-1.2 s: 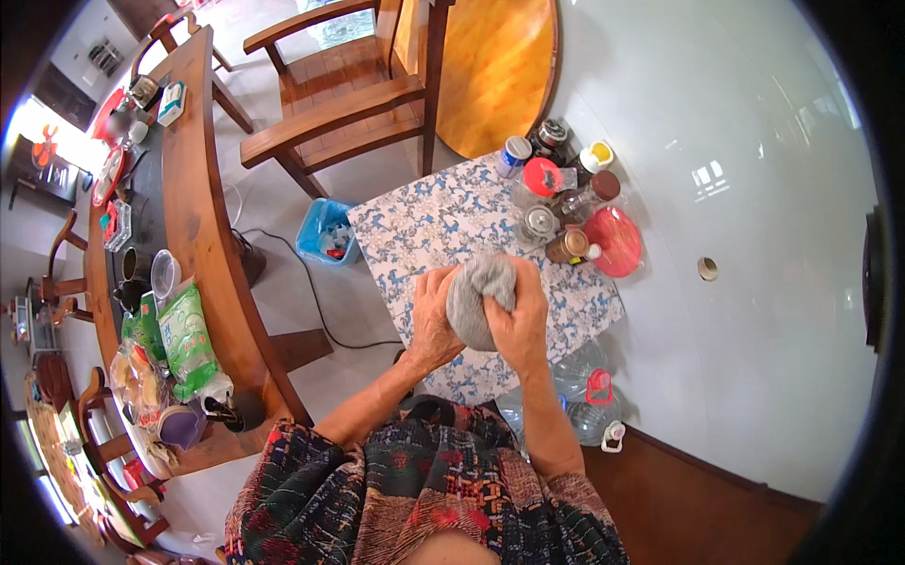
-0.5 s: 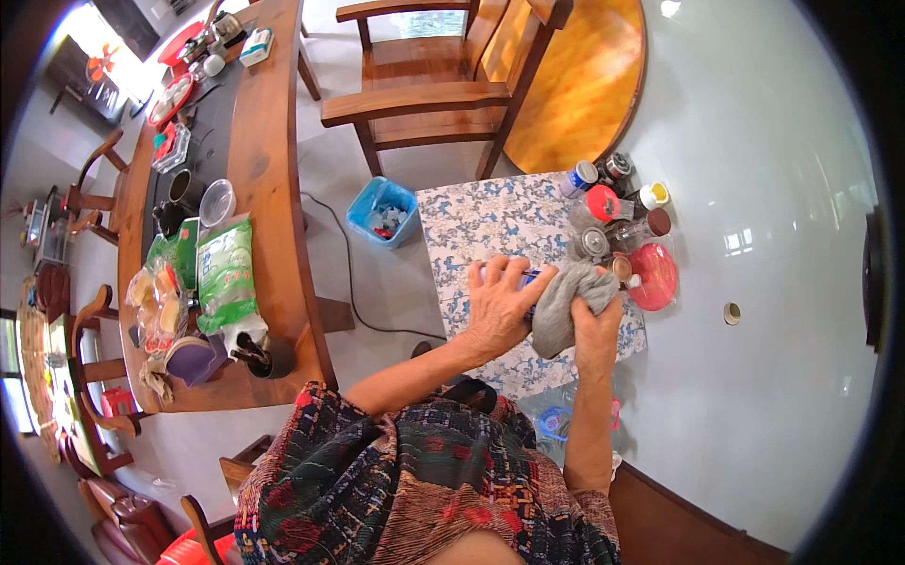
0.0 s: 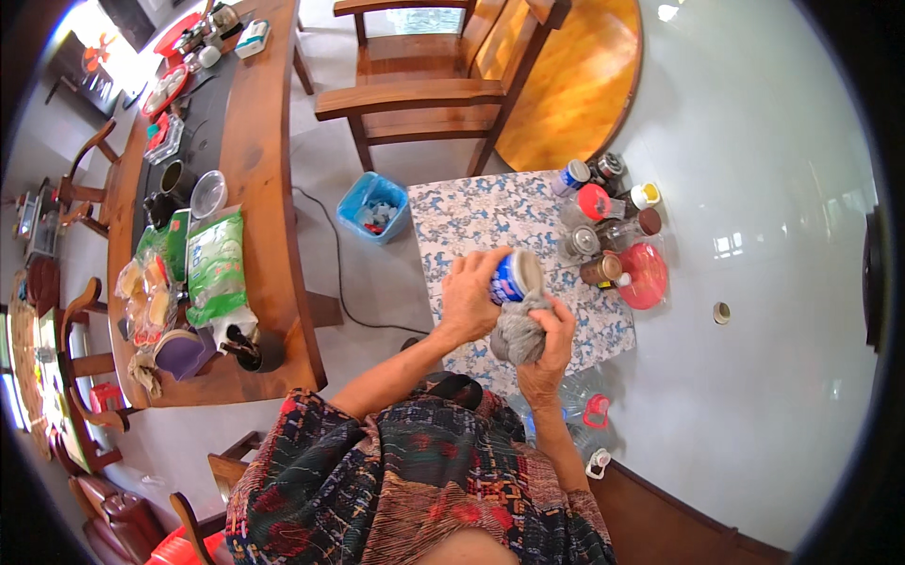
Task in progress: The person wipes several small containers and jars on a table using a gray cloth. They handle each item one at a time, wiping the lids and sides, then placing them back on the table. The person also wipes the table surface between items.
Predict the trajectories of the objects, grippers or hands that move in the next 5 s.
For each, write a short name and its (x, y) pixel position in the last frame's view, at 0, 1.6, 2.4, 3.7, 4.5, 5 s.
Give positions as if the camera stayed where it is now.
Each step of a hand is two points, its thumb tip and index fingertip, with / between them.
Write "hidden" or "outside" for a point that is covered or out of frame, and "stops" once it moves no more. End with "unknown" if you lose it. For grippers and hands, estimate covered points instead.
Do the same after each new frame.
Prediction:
gray cloth: (519, 331) (545, 310) (579, 298) (546, 293) (520, 336) (547, 338)
blue-labeled canister with beige lid: (511, 278) (519, 332) (532, 309) (502, 227) (529, 273) (537, 302)
left hand: (513, 300)/(506, 251) (516, 352)/(529, 300) (549, 328)/(540, 272) (492, 243)/(514, 237) (543, 295)/(523, 234) (541, 324)/(540, 271)
right hand: (523, 329)/(536, 310) (550, 285)/(538, 276) (588, 293)/(600, 269) (529, 294)/(577, 276) (554, 304)/(535, 285) (559, 305)/(550, 291)

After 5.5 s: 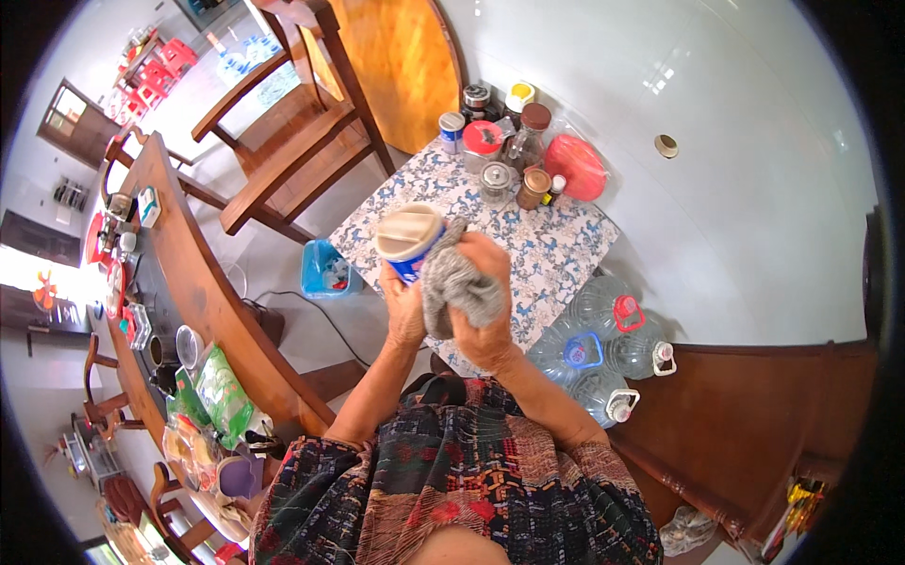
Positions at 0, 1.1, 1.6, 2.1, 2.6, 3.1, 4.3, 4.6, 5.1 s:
gray cloth: (455, 284) (471, 299) (473, 303) (513, 295) (514, 308) (509, 299) (573, 233) (509, 298) (552, 258)
blue-labeled canister with beige lid: (412, 246) (414, 240) (434, 221) (425, 179) (439, 151) stops
left hand: (435, 260)/(412, 233) (430, 251)/(400, 227) (449, 237)/(411, 213) (445, 193)/(414, 180) (454, 166)/(425, 150) (446, 208)/(411, 187) (488, 311)/(462, 253) (486, 289)/(475, 247) (543, 209)/(524, 174)
right hand: (449, 285)/(461, 244) (470, 279)/(461, 276) (479, 263)/(467, 257) (511, 284)/(518, 285) (516, 298)/(524, 289) (513, 291)/(521, 281) (560, 249)/(571, 231) (502, 315)/(504, 293) (552, 276)/(561, 253)

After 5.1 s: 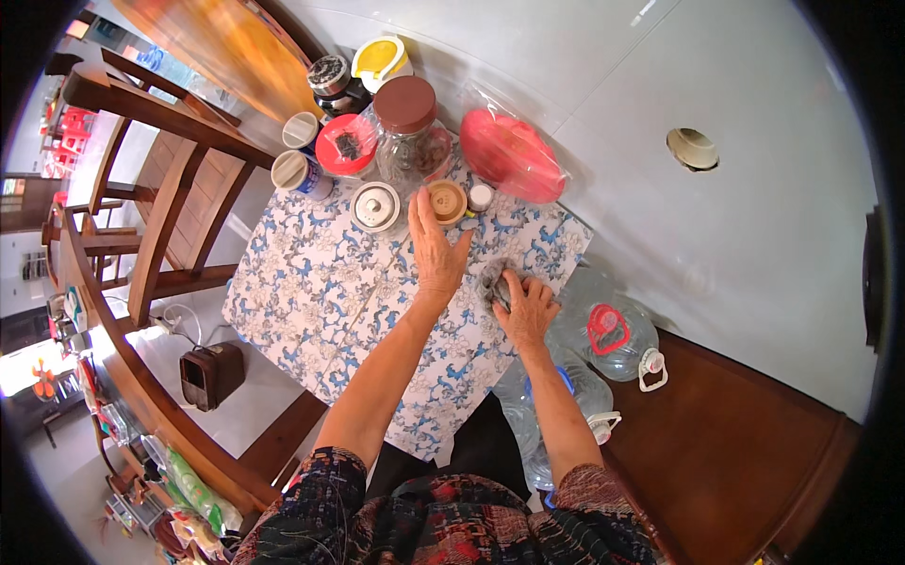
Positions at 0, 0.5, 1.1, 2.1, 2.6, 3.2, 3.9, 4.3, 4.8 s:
gray cloth: (495, 284) (474, 342) (335, 393) (285, 514) (268, 489) (329, 490) (313, 499) (280, 537) (265, 527)
bronze tea tin: (445, 203) (413, 287) (363, 424) (309, 483) (280, 514) (259, 524) (231, 513) (231, 497) (293, 531)
left hand: (467, 233)/(422, 189) (438, 296)/(393, 268) (405, 420)/(352, 382) (352, 485)/(318, 462) (314, 529)/(266, 490) (266, 538)/(214, 478) (222, 526)/(196, 472) (244, 519)/(222, 461) (329, 552)/(273, 492)
right hand: (497, 307)/(507, 277) (475, 350)/(483, 330) (347, 392)/(348, 372) (309, 517)/(284, 513) (283, 507)/(265, 480) (330, 492)/(303, 461) (286, 498)/(278, 465) (298, 545)/(290, 532) (273, 533)/(248, 516)

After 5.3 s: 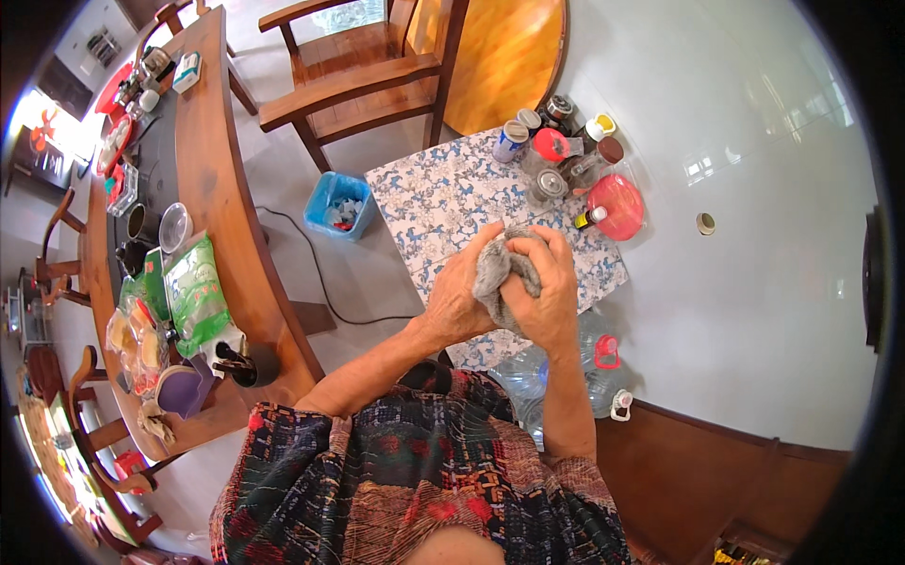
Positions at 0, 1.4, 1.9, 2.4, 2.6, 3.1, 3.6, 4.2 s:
gray cloth: (498, 273) (514, 224) (456, 256) (522, 263) (519, 264) (498, 252) (482, 255) (522, 304)
bronze tea tin: hidden (466, 247) (460, 215) (462, 255) (459, 257) (462, 248) (440, 240) (464, 265)
left hand: (514, 307)/(505, 238) (463, 232)/(453, 199) (447, 217)/(458, 199) (420, 213)/(459, 211) (435, 228)/(455, 212) (477, 257)/(465, 214) (461, 255)/(445, 218) (422, 267)/(431, 224)
right hand: (510, 274)/(512, 248) (519, 223)/(495, 208) (451, 283)/(496, 237) (540, 241)/(514, 223) (543, 242)/(517, 222) (490, 267)/(512, 222) (475, 274)/(488, 239) (530, 250)/(495, 232)

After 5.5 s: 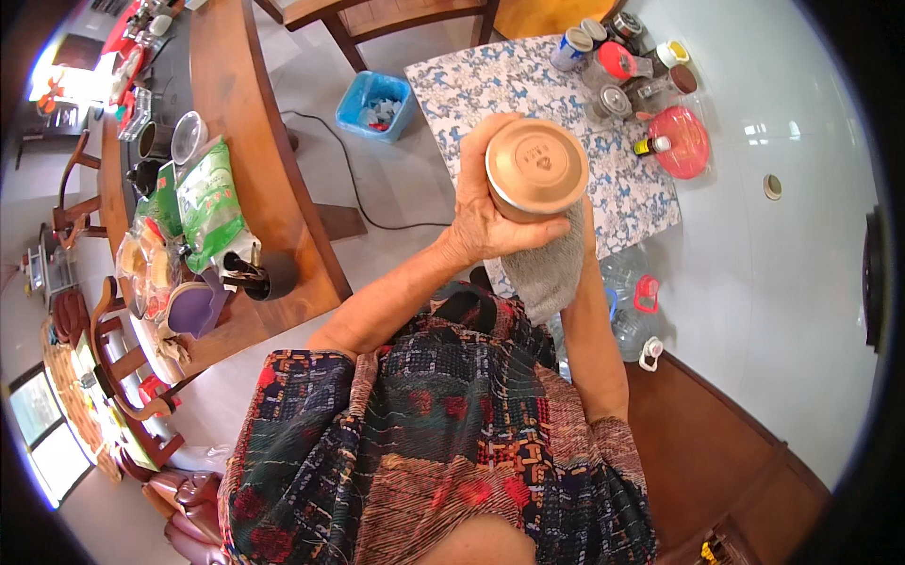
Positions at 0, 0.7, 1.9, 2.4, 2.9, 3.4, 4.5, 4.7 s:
gray cloth: (546, 271) (564, 119) (491, 265) (562, 214) (571, 254) (574, 264) (613, 264) (629, 221)
bronze tea tin: (536, 172) (539, 177) (490, 148) (559, 143) (562, 78) (568, 75) (582, 72) (582, 72)
small dark bottle with white cap: (652, 145) (652, 145) (652, 145) (652, 145) (652, 145) (652, 145) (628, 154) (628, 135)
left hand: (569, 231)/(507, 112) (555, 238)/(517, 118) (505, 157)/(459, 124) (570, 159)/(537, 117) (574, 98)/(553, 70) (576, 93)/(556, 64) (636, 171)/(631, 150) (641, 156)/(629, 134)
right hand: (567, 164)/(529, 151) (594, 151)/(554, 142) (512, 216)/(490, 220) (569, 215)/(568, 209) (581, 241)/(577, 239) (584, 249)/(581, 248) (625, 254)/(623, 251) (641, 219)/(635, 217)

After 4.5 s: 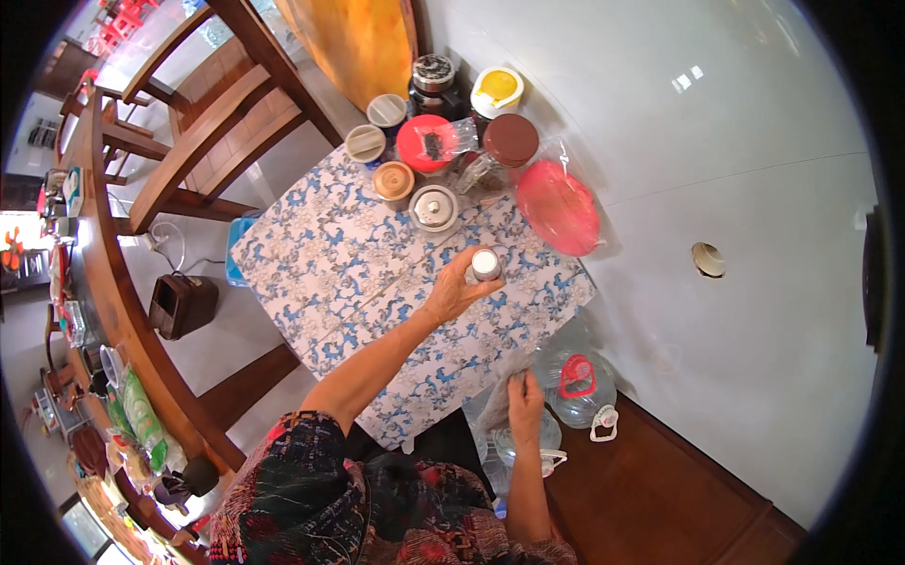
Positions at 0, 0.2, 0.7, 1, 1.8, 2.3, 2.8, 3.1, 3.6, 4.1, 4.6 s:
gray cloth: (501, 393) (494, 364) (412, 399) (365, 442) (269, 443) (230, 475) (248, 455) (238, 464) (207, 455) (292, 455) (246, 470)
small dark bottle with white cap: (484, 268) (444, 287) (280, 396) (267, 442) (202, 452) (194, 466) (177, 445) (179, 453) (176, 450) (178, 449) (182, 437)
left hand: (500, 286)/(491, 256) (470, 308)/(452, 276) (279, 404)/(275, 319) (245, 439)/(268, 374) (168, 446)/(203, 402) (165, 466)/(193, 406) (154, 451)/(175, 390) (158, 456)/(168, 401) (154, 447)/(174, 397) (127, 431)/(148, 377) (142, 426)/(176, 383)
right hand: (513, 379)/(515, 369) (506, 360)/(505, 351) (421, 398)/(425, 379) (372, 458)/(379, 426) (272, 452)/(267, 418) (219, 473)/(204, 431) (239, 469)/(236, 428) (242, 467)/(236, 468) (196, 455)/(182, 417) (292, 460)/(285, 432) (251, 479)/(244, 464)

